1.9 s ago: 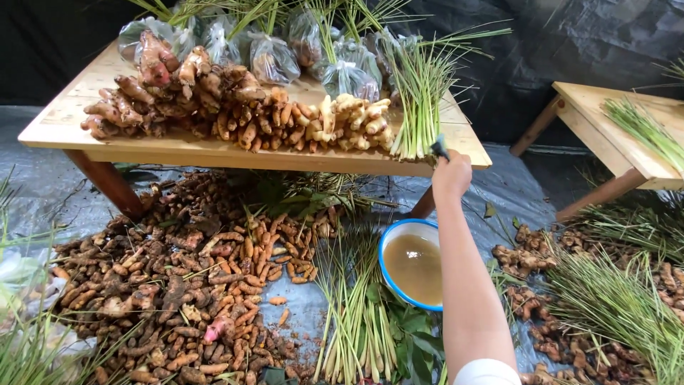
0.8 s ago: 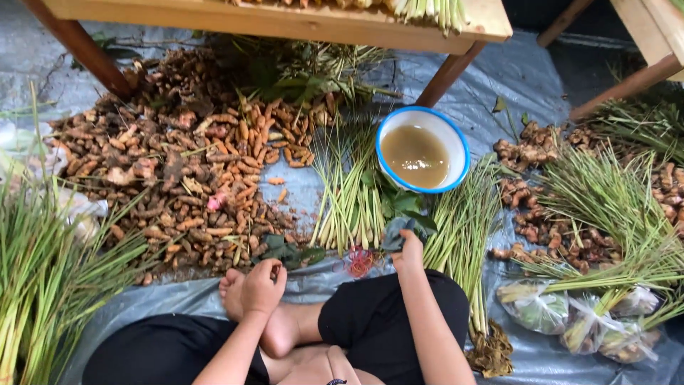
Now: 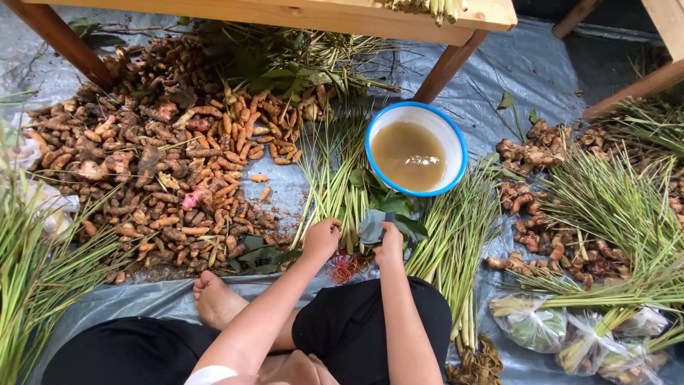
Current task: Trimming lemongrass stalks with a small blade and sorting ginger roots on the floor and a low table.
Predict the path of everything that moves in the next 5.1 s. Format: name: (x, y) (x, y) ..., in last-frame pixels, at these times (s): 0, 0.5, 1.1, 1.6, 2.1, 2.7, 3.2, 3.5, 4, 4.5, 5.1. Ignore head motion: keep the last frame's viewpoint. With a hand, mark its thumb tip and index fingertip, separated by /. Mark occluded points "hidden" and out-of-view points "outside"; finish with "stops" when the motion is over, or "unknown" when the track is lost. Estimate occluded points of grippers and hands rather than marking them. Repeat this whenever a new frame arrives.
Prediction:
small grey cloth: (373, 226) (375, 223) (371, 222) (373, 225) (374, 230) (349, 244) (342, 244) (355, 241) (372, 232) (383, 233) (353, 226)
single lemongrass stalk: hidden hidden hidden (329, 190) (332, 196) (356, 213) (356, 225) (351, 248) (341, 258) (270, 211) (357, 222)
left hand: (336, 229)/(341, 226) (334, 228)/(323, 221) (329, 224)/(325, 223) (341, 228)/(334, 225) (314, 267)/(323, 258) (310, 286)/(318, 269) (303, 298)/(312, 279) (287, 313)/(298, 304) (227, 337)/(235, 345) (205, 322)/(219, 308) (293, 308)/(301, 296)
right hand: (382, 216)/(387, 221) (383, 210)/(389, 219) (379, 212)/(381, 217) (380, 215)/(383, 221) (383, 225)/(374, 226) (364, 254)/(342, 230) (343, 249)/(332, 241) (357, 239)/(350, 241) (379, 229)/(371, 227) (382, 242)/(377, 223) (361, 224)/(350, 219)

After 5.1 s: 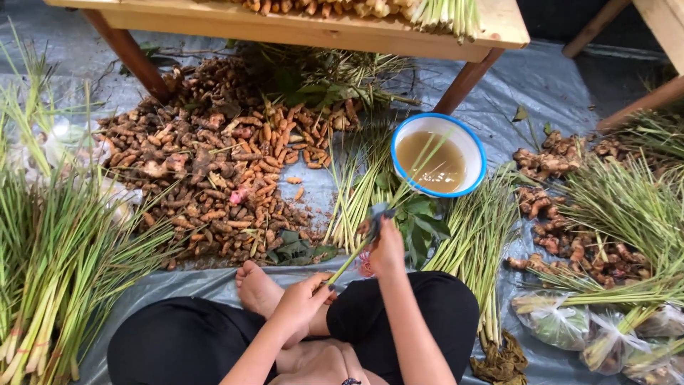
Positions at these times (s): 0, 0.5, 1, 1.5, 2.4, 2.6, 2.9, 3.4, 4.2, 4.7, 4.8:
small grey cloth: (378, 219) (357, 226) (331, 253) (326, 259) (331, 262) (350, 249) (354, 239) (371, 236) (439, 199) (376, 231) (366, 231)
single lemongrass stalk: (383, 215) (375, 199) (336, 176) (292, 164) (304, 159) (325, 160) (374, 201) (371, 238) (323, 261) (357, 202) (369, 202)
left hand: (326, 291)/(332, 282) (328, 286)/(339, 287) (317, 251)/(319, 237) (315, 220)/(321, 225) (324, 236)/(323, 215) (319, 248)/(320, 229) (332, 277)/(335, 257) (307, 302)/(314, 286) (231, 331)/(239, 318) (302, 285)/(308, 268) (313, 283)/(318, 267)
right hand: (386, 217)/(375, 213) (362, 232)/(346, 238) (333, 258)/(327, 258) (326, 265)/(316, 268) (334, 265)/(325, 275) (358, 255)/(350, 248) (356, 250)/(350, 232) (374, 236)/(368, 232) (449, 197)/(441, 191) (384, 231)/(371, 222) (376, 233)/(360, 222)

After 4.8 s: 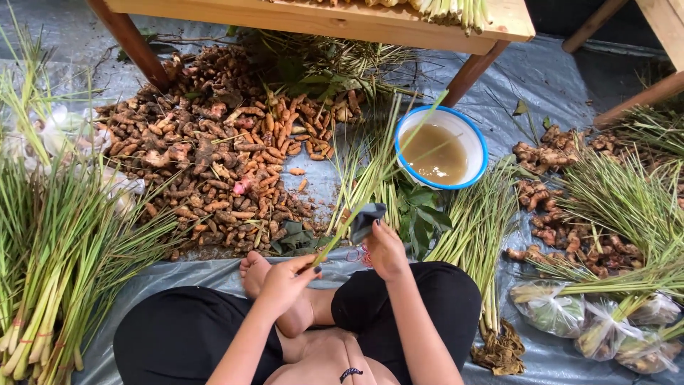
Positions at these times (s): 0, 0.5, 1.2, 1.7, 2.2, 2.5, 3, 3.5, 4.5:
small grey cloth: (367, 220) (377, 211) (369, 234) (367, 229) (370, 224) (379, 218) (380, 211) (344, 250) (322, 256)
single lemongrass stalk: (369, 192) (367, 182) (382, 191) (384, 210) (381, 201) (386, 198) (388, 193) (348, 162) (281, 153)
left hand: (313, 273)/(318, 257) (323, 277)/(328, 261) (329, 286)/(335, 271) (332, 291)/(339, 277) (339, 292)/(345, 277) (338, 293)/(343, 276) (337, 293)/(346, 290) (324, 271)/(321, 249) (305, 208)/(296, 213)
right hand: (376, 223)/(360, 212) (390, 215)/(372, 191) (381, 225)/(355, 212) (391, 213)/(358, 201) (381, 219)/(362, 201) (384, 209)/(371, 202) (387, 201)/(376, 202) (346, 243)/(336, 246) (324, 262)/(321, 260)

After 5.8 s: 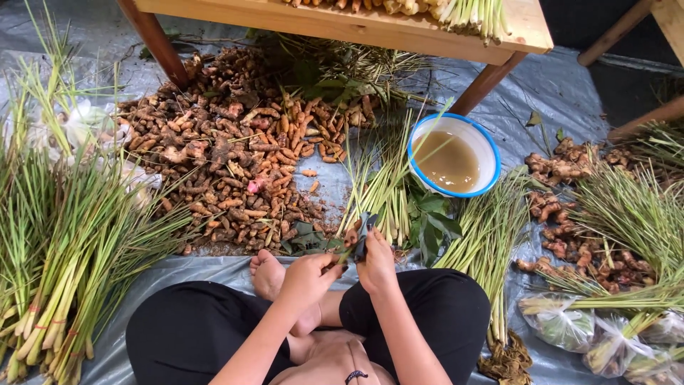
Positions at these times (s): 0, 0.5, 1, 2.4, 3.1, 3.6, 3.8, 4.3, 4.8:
small grey cloth: (364, 233) (377, 221) (408, 199) (376, 225) (345, 244) (322, 261) (321, 260) (336, 255) (357, 240)
single lemongrass stalk: (391, 187) (372, 223) (362, 232) (388, 202) (363, 159) (263, 153) (238, 146) (270, 149) (395, 185)
left hand: (341, 269)/(337, 267) (304, 293)/(309, 289) (263, 311)/(268, 308) (336, 285)/(340, 275) (339, 273)/(329, 264) (319, 237)/(326, 227) (309, 228)/(313, 216) (326, 241)/(330, 233) (341, 271)/(341, 261)
right hand: (372, 226)/(362, 223) (382, 211)/(376, 207) (423, 188)/(412, 180) (387, 212)/(375, 208) (349, 243)/(338, 242) (326, 263)/(321, 265) (325, 268)/(318, 259) (339, 261)/(332, 254) (364, 237)/(348, 226)

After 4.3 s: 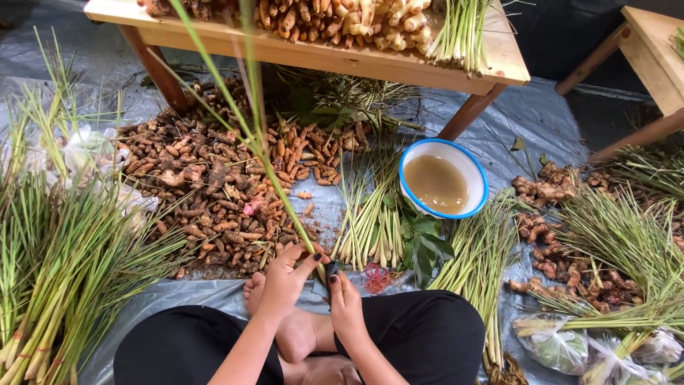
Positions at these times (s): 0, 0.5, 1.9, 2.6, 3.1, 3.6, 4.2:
small grey cloth: (330, 273) (351, 257) (377, 239) (389, 229) (347, 260) (329, 277) (334, 290)
single lemongrass stalk: (267, 169) (388, 203) (360, 207) (395, 214) (371, 205) (305, 181) (285, 181)
left hand: (320, 258)/(324, 251) (335, 289)/(336, 278) (312, 294)/(320, 286) (334, 313)/(346, 314) (335, 294)/(336, 292) (326, 262)/(332, 252) (311, 237)/(322, 231)
right hand: (333, 279)/(327, 272) (358, 255)/(343, 244) (393, 234)/(383, 223) (395, 219)/(384, 217) (355, 254)/(340, 254) (333, 277)/(322, 278) (335, 291)/(332, 290)

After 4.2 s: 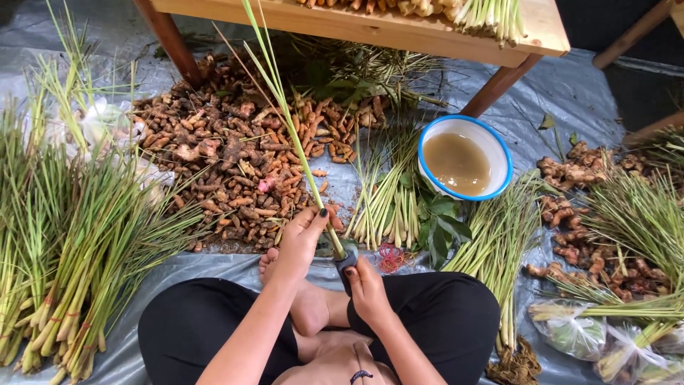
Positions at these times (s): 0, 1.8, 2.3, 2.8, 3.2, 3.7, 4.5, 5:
small grey cloth: (346, 267) hidden hidden (404, 172) (398, 254) (410, 234) (413, 224) (421, 218)
single lemongrass stalk: (299, 155) outside outside (484, 1) hidden hidden hidden hidden
right hand: (348, 269)/(345, 267) (455, 64)/(458, 67) (457, 49)/(459, 62) (407, 146)/(404, 156) (404, 248)/(394, 241) (416, 229)/(408, 218) (421, 218)/(421, 213) (435, 208)/(429, 209)

